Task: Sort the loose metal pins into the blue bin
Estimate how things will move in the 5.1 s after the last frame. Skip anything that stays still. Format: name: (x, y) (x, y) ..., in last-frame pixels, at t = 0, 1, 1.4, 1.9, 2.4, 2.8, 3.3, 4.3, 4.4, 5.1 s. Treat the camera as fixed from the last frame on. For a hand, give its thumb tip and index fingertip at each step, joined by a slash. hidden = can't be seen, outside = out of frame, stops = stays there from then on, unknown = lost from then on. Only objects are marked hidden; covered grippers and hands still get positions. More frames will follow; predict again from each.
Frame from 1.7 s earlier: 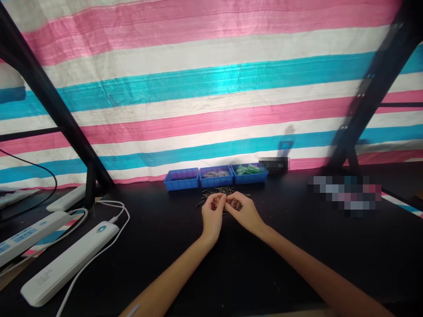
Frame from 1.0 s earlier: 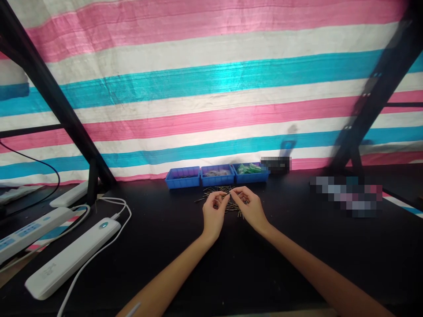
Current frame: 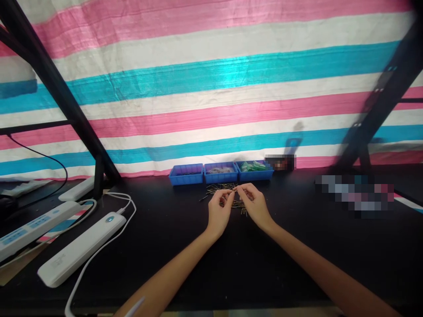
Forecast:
small bunch of metal pins: hidden hidden hidden hidden (226, 203) (226, 195) (228, 193) (228, 193) (228, 195) (229, 199)
left hand: (234, 193)/(234, 193) (192, 177)/(188, 169) (195, 176)/(189, 167) (205, 198)/(202, 198) (227, 203)/(225, 203) (225, 195)/(223, 195) (226, 195)/(224, 193) (228, 193)/(227, 193) (228, 194)/(227, 194) (232, 200)/(230, 200)
right hand: (239, 188)/(235, 191) (230, 205)/(224, 204) (230, 206)/(225, 206) (229, 208)/(224, 208) (230, 203)/(227, 196) (233, 200)/(228, 197) (235, 196)/(231, 195) (233, 196)/(231, 197) (231, 200)/(230, 200) (234, 193)/(232, 194)

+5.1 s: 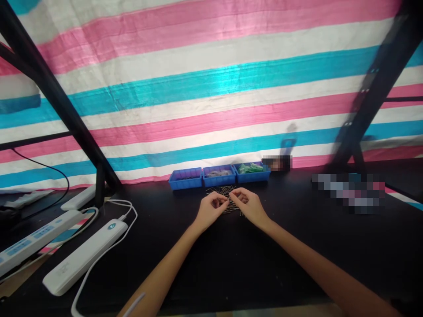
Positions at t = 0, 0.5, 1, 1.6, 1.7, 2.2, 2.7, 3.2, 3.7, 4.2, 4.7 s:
small bunch of metal pins: (227, 202) (186, 181) hidden hidden hidden hidden hidden hidden hidden hidden hidden
left hand: (230, 202)/(229, 202) (187, 180)/(184, 178) (187, 178)/(185, 174) (220, 205)/(216, 204) (223, 209)/(219, 207) (224, 207)/(223, 206) (232, 216)/(229, 203) (228, 211)/(229, 204) (224, 207)/(226, 199) (228, 204)/(229, 199) (228, 200)/(229, 201)
right hand: (232, 195)/(230, 197) (231, 202)/(228, 201) (230, 205)/(227, 203) (228, 215)/(229, 198) (228, 213)/(228, 200) (229, 209)/(227, 205) (230, 205)/(228, 204) (232, 203)/(231, 202) (232, 204)/(231, 200) (232, 199)/(229, 197) (230, 197)/(228, 196)

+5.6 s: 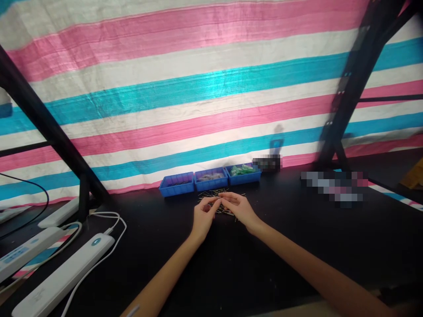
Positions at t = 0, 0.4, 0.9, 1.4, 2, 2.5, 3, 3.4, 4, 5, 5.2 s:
small bunch of metal pins: (220, 199) (220, 201) (220, 200) (195, 192) hidden hidden hidden hidden hidden hidden hidden
left hand: (221, 202)/(220, 200) (222, 203)/(221, 203) (221, 202)/(220, 203) (196, 190)/(194, 187) (177, 175)/(172, 172) (212, 198)/(215, 201) (213, 200)/(209, 206) (211, 197)/(210, 199) (209, 194)/(207, 196) (212, 197)/(211, 198) (212, 197)/(210, 199)
right hand: (220, 200)/(218, 196) (221, 198)/(218, 195) (223, 198)/(221, 198) (221, 198)/(219, 198) (215, 209)/(215, 214) (217, 212)/(213, 216) (258, 178)/(259, 174) (278, 177)/(276, 169) (270, 169)/(270, 162) stops

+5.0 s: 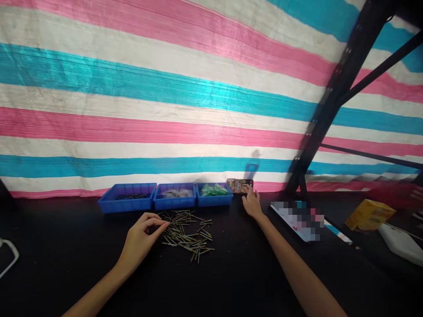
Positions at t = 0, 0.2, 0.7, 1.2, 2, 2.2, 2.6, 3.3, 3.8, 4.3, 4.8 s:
smartphone: (240, 187) (240, 187) (241, 187) (244, 192) (249, 207) stops
left hand: (169, 224)/(168, 224) (168, 224)/(167, 225) (168, 223)/(167, 226) (167, 223)/(168, 226) (167, 230)/(168, 231) (170, 231)/(171, 230) (185, 237)/(177, 234) (187, 222)/(190, 221) (189, 225)/(190, 227) (179, 234)/(178, 231) (178, 228)/(179, 224)
right hand: (245, 197)/(244, 185) (245, 195)/(245, 185) (250, 184)/(258, 183) (250, 191)/(261, 186) (244, 213)/(263, 205) (234, 217)/(242, 205) (200, 225)/(202, 219) (202, 218)/(199, 217) (195, 218)/(197, 222) (186, 226)/(187, 217) (189, 217)/(188, 219)

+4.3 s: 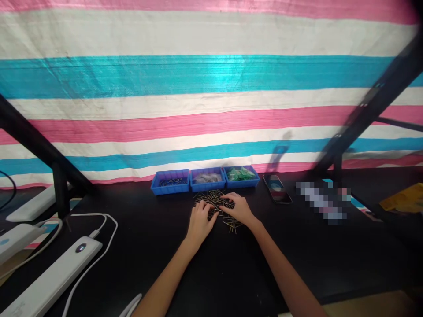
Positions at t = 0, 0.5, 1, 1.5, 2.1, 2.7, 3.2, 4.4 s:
small bunch of metal pins: hidden hidden (215, 201) (214, 203) (203, 197) (199, 194) stops
left hand: (216, 212)/(214, 209) (215, 208)/(215, 204) (216, 204)/(217, 203) (217, 204)/(216, 205) (205, 198)/(203, 197) (202, 195)/(197, 194) stops
right hand: (221, 206)/(220, 198) (222, 199)/(222, 200) (218, 200)/(216, 198) (216, 201)/(215, 200) (222, 199)/(219, 197) (283, 182)/(279, 178) (282, 182)/(281, 176) (291, 180)/(283, 177)

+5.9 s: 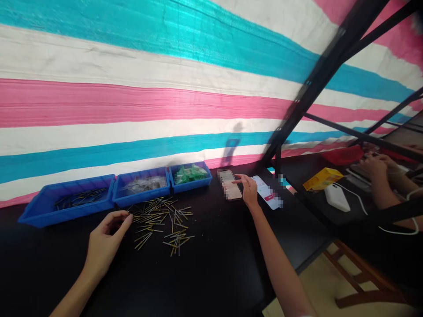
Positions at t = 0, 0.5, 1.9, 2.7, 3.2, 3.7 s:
right hand: (243, 177)/(235, 177) (234, 181)/(231, 176) (239, 181)/(236, 174) (237, 181)/(234, 182) (234, 183)/(233, 186) (235, 183)/(237, 195)

